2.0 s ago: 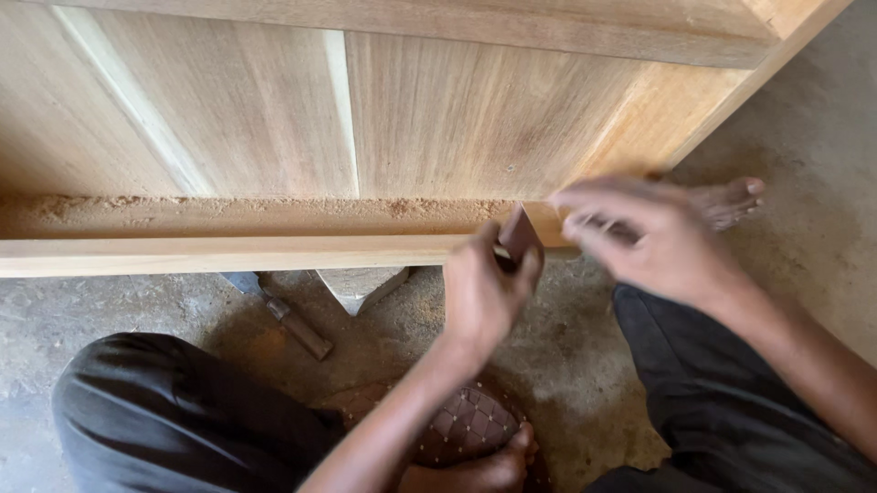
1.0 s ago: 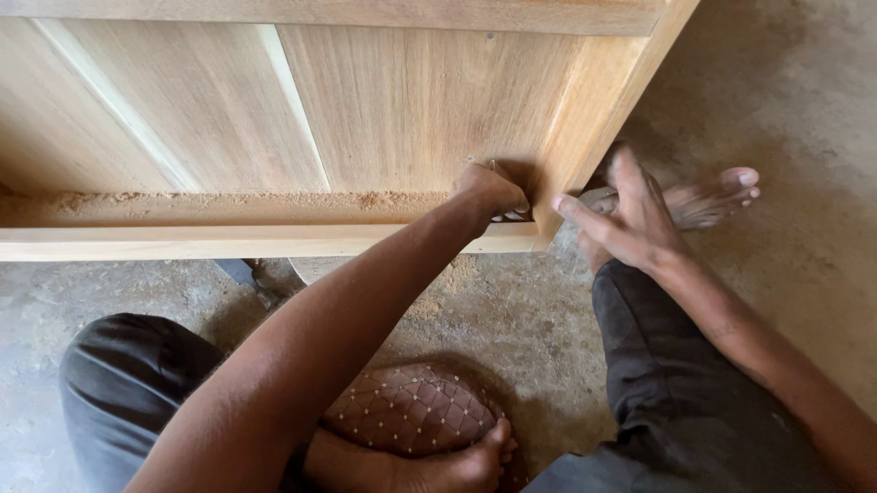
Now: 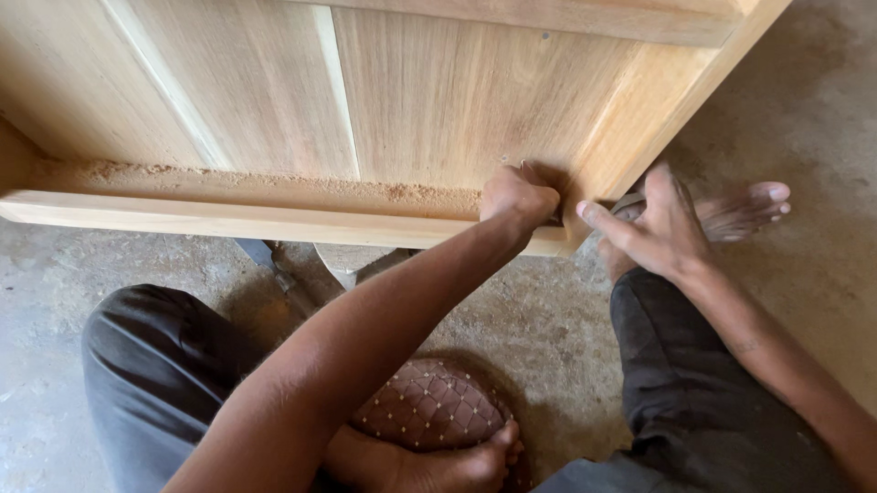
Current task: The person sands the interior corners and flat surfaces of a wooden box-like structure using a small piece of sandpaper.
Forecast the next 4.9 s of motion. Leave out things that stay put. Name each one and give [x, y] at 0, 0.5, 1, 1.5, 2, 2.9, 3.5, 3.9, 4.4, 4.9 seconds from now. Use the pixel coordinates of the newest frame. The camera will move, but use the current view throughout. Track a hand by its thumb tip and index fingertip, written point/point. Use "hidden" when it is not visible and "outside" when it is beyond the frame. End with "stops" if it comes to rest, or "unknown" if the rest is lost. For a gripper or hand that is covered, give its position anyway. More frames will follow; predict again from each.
folded reddish-brown sandpaper: [543, 192] [544, 187] [537, 193] [541, 190] [545, 164] [547, 159] [544, 174] [544, 163] [557, 145] [544, 178]
left hand: [553, 201]/[543, 192] [556, 212]/[543, 204] [548, 198]/[535, 189] [549, 202]/[550, 187] [554, 190]/[564, 187] [549, 187]/[564, 182] [548, 188]/[561, 183] [550, 184]/[569, 178] [556, 174]/[562, 173] [550, 183]/[566, 166]
right hand: [583, 210]/[617, 161] [583, 211]/[615, 169] [584, 194]/[602, 166] [585, 164]/[578, 171] [582, 164]/[593, 186] [584, 173]/[578, 170] [587, 172]/[594, 189] [617, 147]/[617, 131] [590, 149]/[588, 146] [591, 148]/[593, 129]

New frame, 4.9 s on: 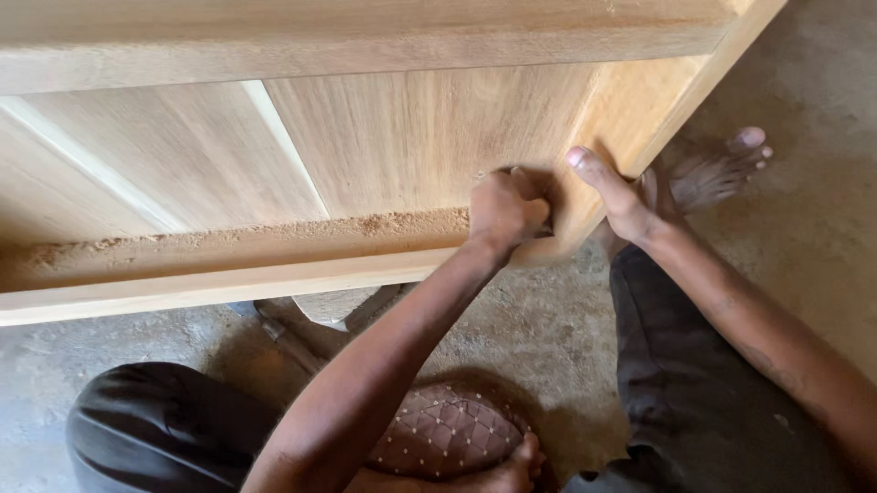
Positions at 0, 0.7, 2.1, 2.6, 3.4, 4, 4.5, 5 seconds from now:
folded reddish-brown sandpaper: [529, 189] [539, 187] [507, 277] hidden hidden hidden hidden hidden
left hand: [537, 194]/[551, 172] [545, 199]/[546, 211] [534, 319]/[494, 266] [380, 421]/[409, 389] [377, 411]/[410, 370] [377, 412]/[421, 371] [387, 399]/[407, 370] [478, 149]/[507, 172]
right hand: [576, 152]/[575, 126] [572, 155]/[562, 146] [520, 313]/[477, 280] [551, 226]/[544, 217] [559, 214]/[562, 201] [558, 226]/[545, 213] [536, 233]/[553, 225] [507, 238]/[501, 235]

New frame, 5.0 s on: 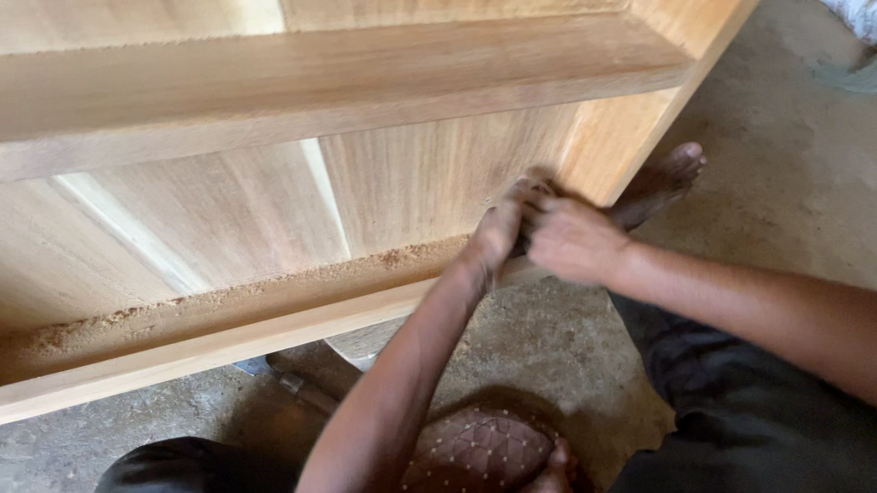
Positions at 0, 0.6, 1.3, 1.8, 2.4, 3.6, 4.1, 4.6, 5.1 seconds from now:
folded reddish-brown sandpaper: hidden [524, 210] [556, 192] [545, 188] [560, 157] [549, 185] [547, 175] [575, 147] [562, 165]
left hand: [523, 173]/[536, 192] [539, 222]/[521, 210] [567, 206]/[557, 192] [554, 197]/[548, 208] [560, 203]/[547, 192] [555, 215]/[543, 190] [553, 201]/[538, 183] [573, 199]/[562, 177] [565, 195]/[555, 173]
right hand: [545, 250]/[537, 248] [576, 218]/[583, 209] [574, 174]/[564, 181] [571, 174]/[565, 185] [586, 166]/[578, 179] [587, 161]/[559, 146] [614, 150]/[588, 131] [610, 146]/[575, 118] [601, 137]/[563, 130]

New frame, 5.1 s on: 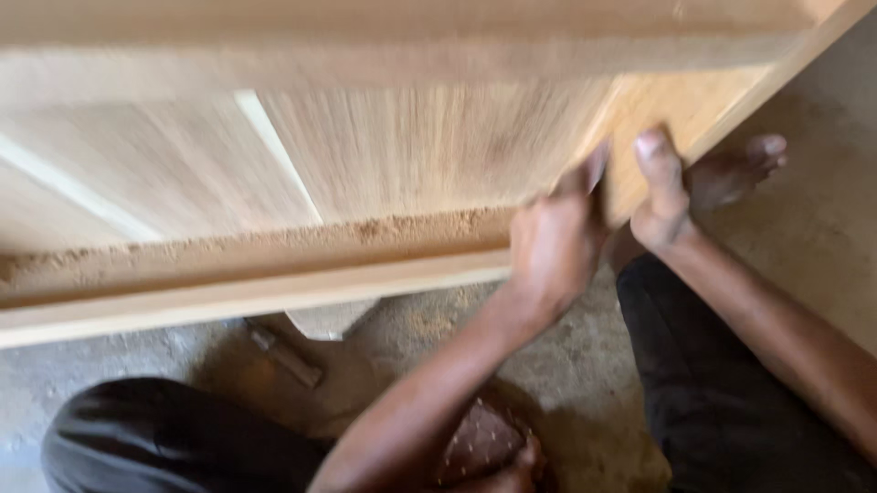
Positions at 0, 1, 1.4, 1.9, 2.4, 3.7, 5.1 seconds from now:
folded reddish-brown sandpaper: [593, 168] [553, 174] [523, 186] [540, 229] [553, 227] [572, 168] [557, 171]
left hand: [589, 207]/[582, 176] [542, 230]/[537, 207] [534, 208]/[522, 212] [545, 214]/[549, 199] [563, 201]/[575, 185] [565, 199]/[556, 205] [562, 189]/[558, 214]
right hand: [653, 139]/[606, 118] [647, 145]/[622, 135] [658, 149]/[624, 115] [636, 155]/[608, 134] [625, 150]/[601, 138] [625, 162]/[600, 155] [631, 157]/[609, 159]

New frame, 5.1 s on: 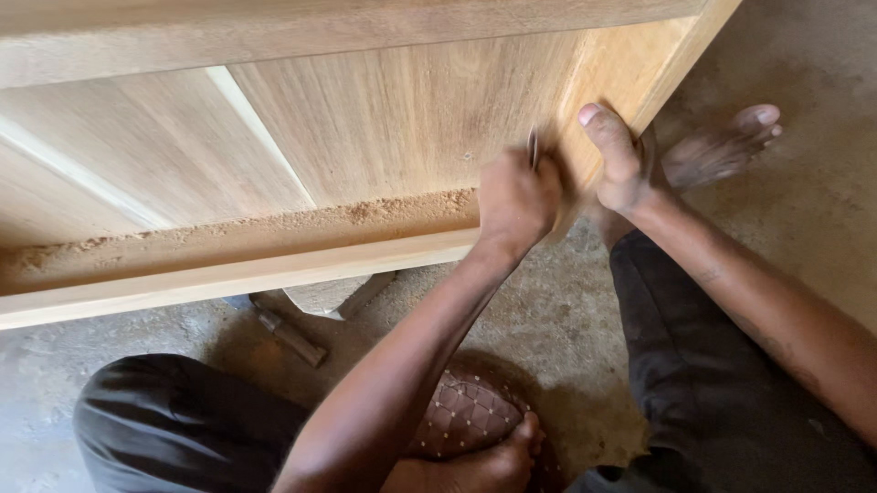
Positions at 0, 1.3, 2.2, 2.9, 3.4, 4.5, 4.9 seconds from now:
folded reddish-brown sandpaper: [534, 151] [543, 140] [535, 145] [541, 140] [462, 344] [531, 154] [550, 155]
left hand: [540, 168]/[539, 193] [545, 166]/[546, 179] [541, 168]/[537, 169] [542, 159]/[542, 168] [451, 348]/[455, 298] [402, 406]/[440, 364] [403, 431]/[449, 384]
right hand: [596, 130]/[580, 135] [592, 135]/[584, 146] [592, 131]/[590, 149] [581, 150]/[584, 159] [465, 381]/[482, 282] [512, 171]/[536, 169] [538, 169]/[556, 167]

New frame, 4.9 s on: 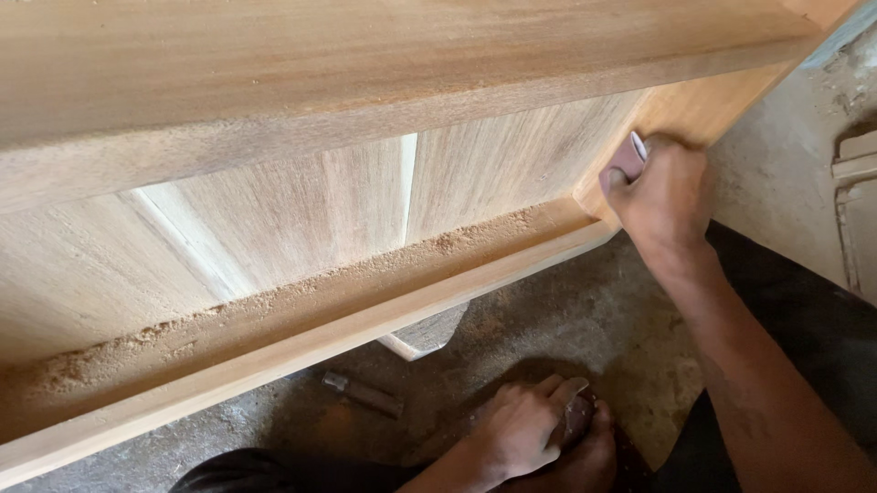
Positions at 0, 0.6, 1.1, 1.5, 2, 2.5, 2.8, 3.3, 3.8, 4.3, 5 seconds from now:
folded reddish-brown sandpaper: [626, 159] [622, 143] [585, 175] [572, 183] [596, 164] hidden hidden hidden hidden hidden hidden
left hand: [547, 445]/[572, 381] [560, 441]/[585, 393] [548, 458]/[571, 391] [553, 458]/[581, 391] [545, 426]/[573, 383] [544, 409]/[569, 372] [542, 426]/[562, 372] [531, 424]/[564, 377] [511, 438]/[541, 376] [509, 438]/[525, 394] [521, 436]/[539, 385]
right hand: [615, 172]/[634, 167] [610, 156]/[636, 144] [588, 181]/[594, 160] [570, 179]/[572, 174] [604, 180]/[596, 122] [615, 201]/[613, 201] [634, 205]/[634, 194] [635, 198]/[613, 189] [639, 191]/[640, 179] [630, 189]/[632, 180] [612, 212]/[619, 205]

